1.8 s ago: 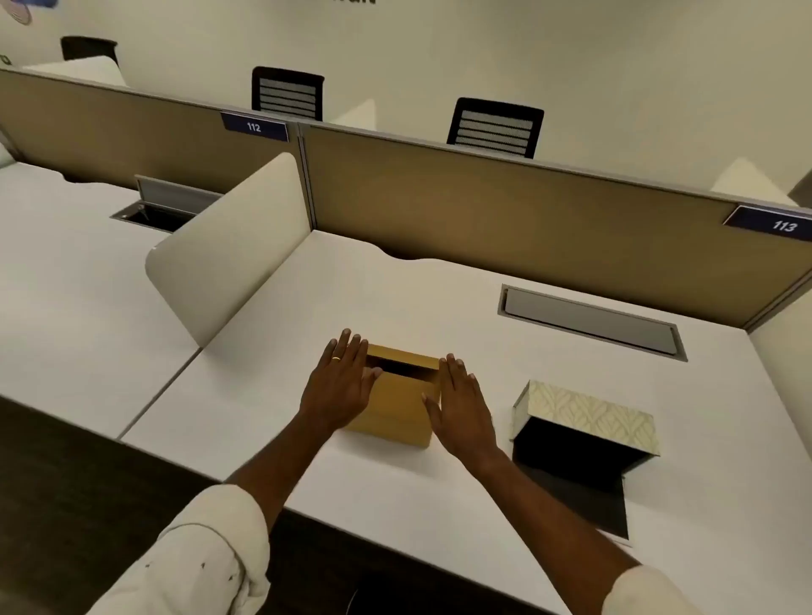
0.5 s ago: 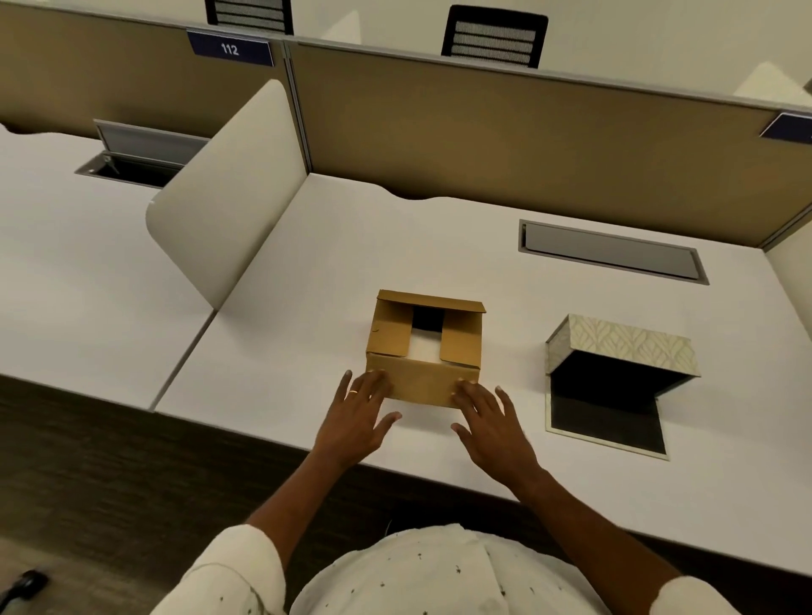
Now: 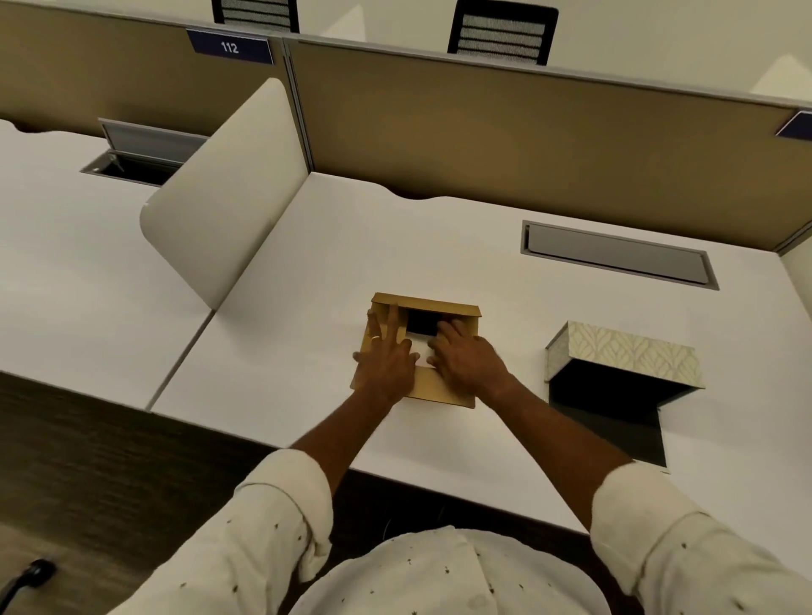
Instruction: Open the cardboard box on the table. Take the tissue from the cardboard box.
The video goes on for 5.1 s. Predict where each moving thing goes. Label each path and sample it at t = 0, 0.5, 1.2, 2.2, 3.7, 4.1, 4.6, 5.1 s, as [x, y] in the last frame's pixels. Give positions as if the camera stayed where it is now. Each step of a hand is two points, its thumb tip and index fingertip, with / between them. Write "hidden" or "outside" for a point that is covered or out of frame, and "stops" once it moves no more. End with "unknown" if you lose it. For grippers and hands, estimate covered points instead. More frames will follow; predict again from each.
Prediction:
brown cardboard box: [421, 349] [433, 337] [435, 337] [423, 332] stops
stack of white tissues: [420, 350] [420, 350] [420, 350] [425, 357] [420, 377] [421, 376] [410, 349] [405, 326]
left hand: [416, 356]/[406, 351] [417, 363]/[374, 290] [407, 392]/[391, 310] [429, 354]/[414, 302] [426, 371]/[410, 344] [416, 371]/[411, 338] [396, 347]/[407, 300] [381, 330]/[385, 276]
right hand: [431, 358]/[434, 345] [476, 347]/[473, 332] [468, 351]/[467, 281] [431, 333]/[431, 318] [426, 365]/[426, 359] [427, 364]/[420, 343] [441, 361]/[417, 313] [439, 337]/[439, 282]

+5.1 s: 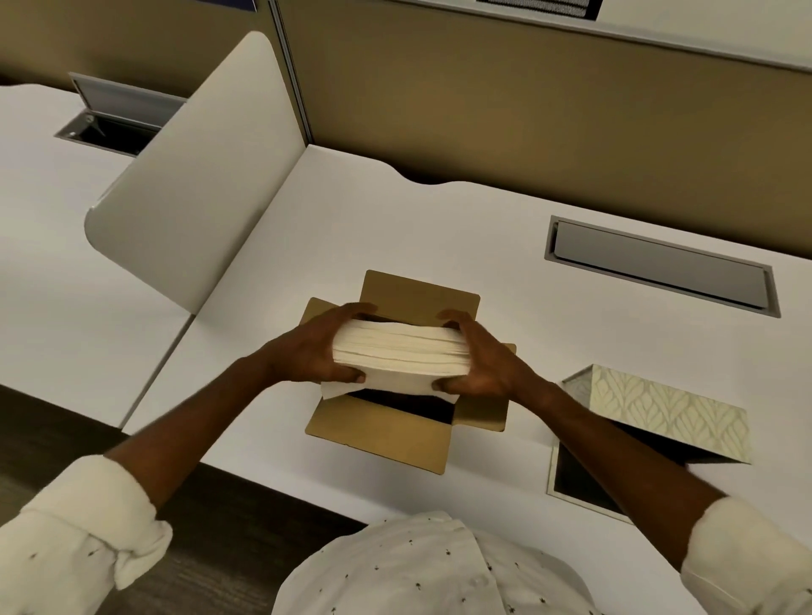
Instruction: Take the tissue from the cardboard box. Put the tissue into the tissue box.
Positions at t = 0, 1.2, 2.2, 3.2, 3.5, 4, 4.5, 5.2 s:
stack of white tissues: [400, 358] [620, 504] [651, 474] [651, 470] [652, 471] [651, 469] [654, 470] [663, 486]
left hand: [365, 379]/[375, 309] [581, 452]/[553, 432] [618, 450]/[592, 435] [591, 443]/[568, 437] [590, 442]/[566, 434] [589, 444]/[568, 437] [590, 443]/[566, 431] [661, 430]/[642, 370]
right hand: [435, 388]/[440, 316] [687, 505]/[665, 490] [704, 461]/[699, 461] [697, 483]/[691, 472] [698, 481]/[693, 471] [696, 478]/[690, 471] [697, 478]/[693, 471] [742, 493]/[753, 472]

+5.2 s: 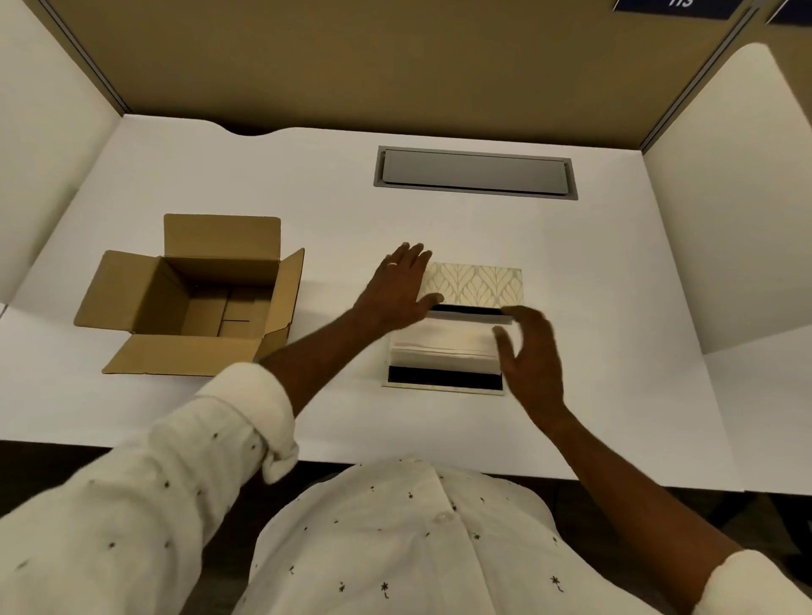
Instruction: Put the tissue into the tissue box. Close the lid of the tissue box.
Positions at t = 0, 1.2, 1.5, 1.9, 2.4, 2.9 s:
stack of white tissues: [447, 342] [448, 358] [446, 363] hidden hidden hidden
cream patterned tissue box: [457, 297] [460, 321] [457, 328] [450, 340] stops
left hand: [440, 296]/[424, 251] [437, 329]/[440, 288] [436, 337]/[441, 296] [430, 371]/[441, 339] [419, 373]/[439, 341] [432, 378]/[427, 334]
right hand: [502, 329]/[510, 310] [465, 386]/[465, 349] [499, 389]/[496, 358] [493, 372]/[503, 335] [498, 386]/[497, 352] [474, 390]/[498, 348]

